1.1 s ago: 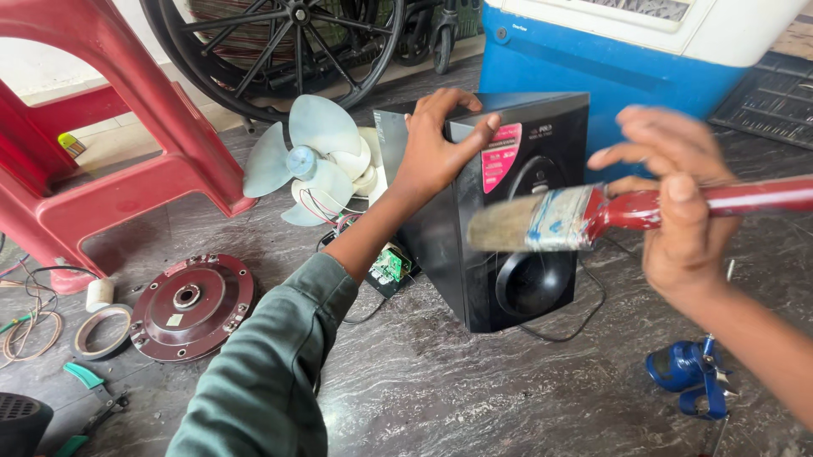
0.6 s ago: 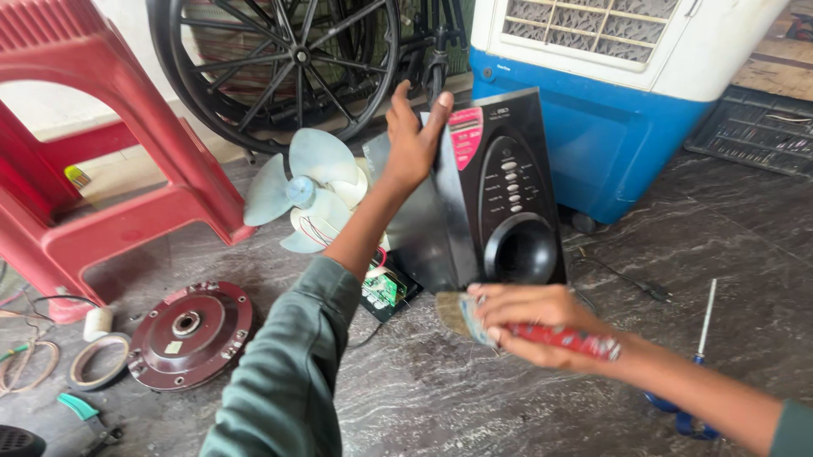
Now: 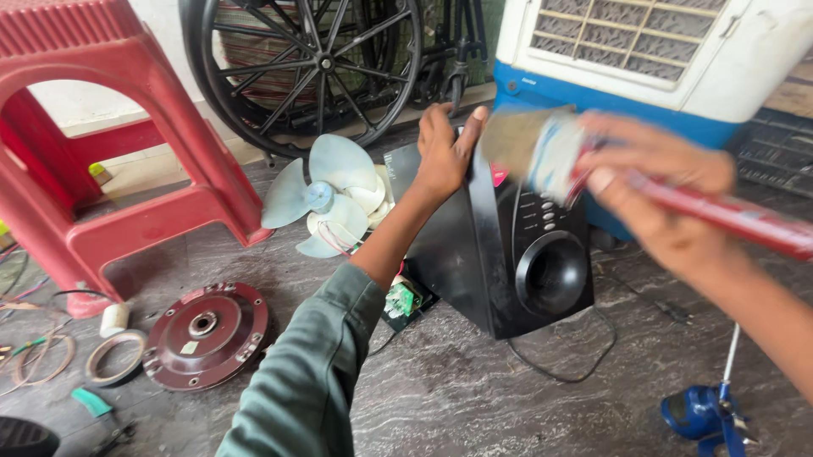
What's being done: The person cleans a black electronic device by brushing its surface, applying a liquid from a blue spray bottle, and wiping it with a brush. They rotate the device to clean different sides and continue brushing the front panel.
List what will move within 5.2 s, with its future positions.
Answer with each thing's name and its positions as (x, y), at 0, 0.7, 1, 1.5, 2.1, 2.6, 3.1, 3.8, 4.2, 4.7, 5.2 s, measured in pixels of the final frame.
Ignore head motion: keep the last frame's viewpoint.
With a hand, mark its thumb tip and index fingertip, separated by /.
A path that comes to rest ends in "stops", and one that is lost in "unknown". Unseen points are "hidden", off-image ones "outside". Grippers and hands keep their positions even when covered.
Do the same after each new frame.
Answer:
black subwoofer speaker: (498, 228) (497, 219) (493, 226) (495, 221) (491, 228) (475, 212) (481, 219) (484, 216) (485, 218) (482, 213) (480, 205)
red-handled paintbrush: (622, 178) (629, 238) (602, 243) (578, 257) (579, 305) (554, 247) (601, 212) (638, 238) (645, 203) (635, 224) (646, 261)
left hand: (482, 118)/(449, 106) (468, 115)/(427, 96) (478, 115)/(437, 94) (473, 117)/(438, 96) (488, 121)/(489, 100) (436, 98)/(443, 103) (435, 100)/(443, 103) (442, 105)/(448, 109) (446, 107)/(448, 113) (440, 101)/(443, 108) (439, 93)/(440, 99)
right hand: (584, 180)/(574, 171) (604, 234)/(589, 235) (582, 239)/(570, 239) (564, 261)/(549, 262) (562, 300)/(554, 298) (539, 241)/(529, 239) (579, 202)/(565, 197) (598, 232)/(587, 212) (605, 190)/(581, 200) (596, 197)/(582, 208) (596, 243)/(589, 249)

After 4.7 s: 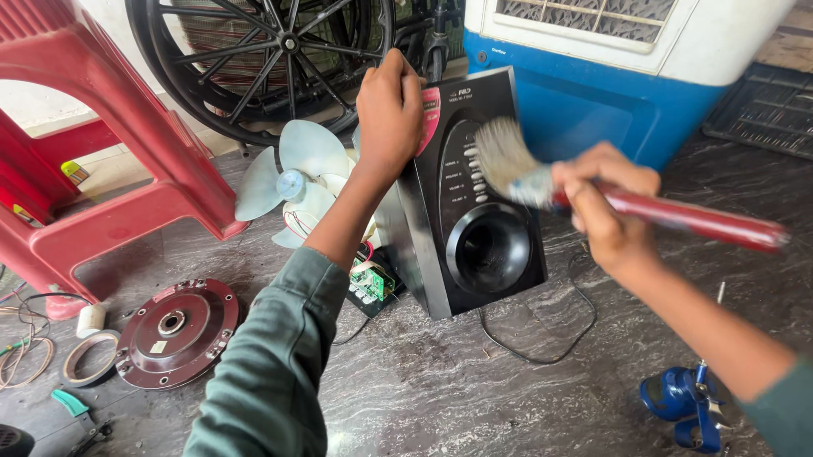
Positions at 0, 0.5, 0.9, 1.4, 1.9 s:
black subwoofer speaker: (457, 193) (457, 184) stops
red-handled paintbrush: (610, 199) (618, 239) (625, 267) (611, 247) (588, 195)
left hand: (406, 75)/(410, 83) (406, 66)/(408, 73) (405, 56)/(409, 64) stops
right hand: (568, 172)/(556, 184) (566, 222)/(560, 228) (585, 263)/(572, 264) (567, 247)/(556, 256) (539, 208)/(536, 229)

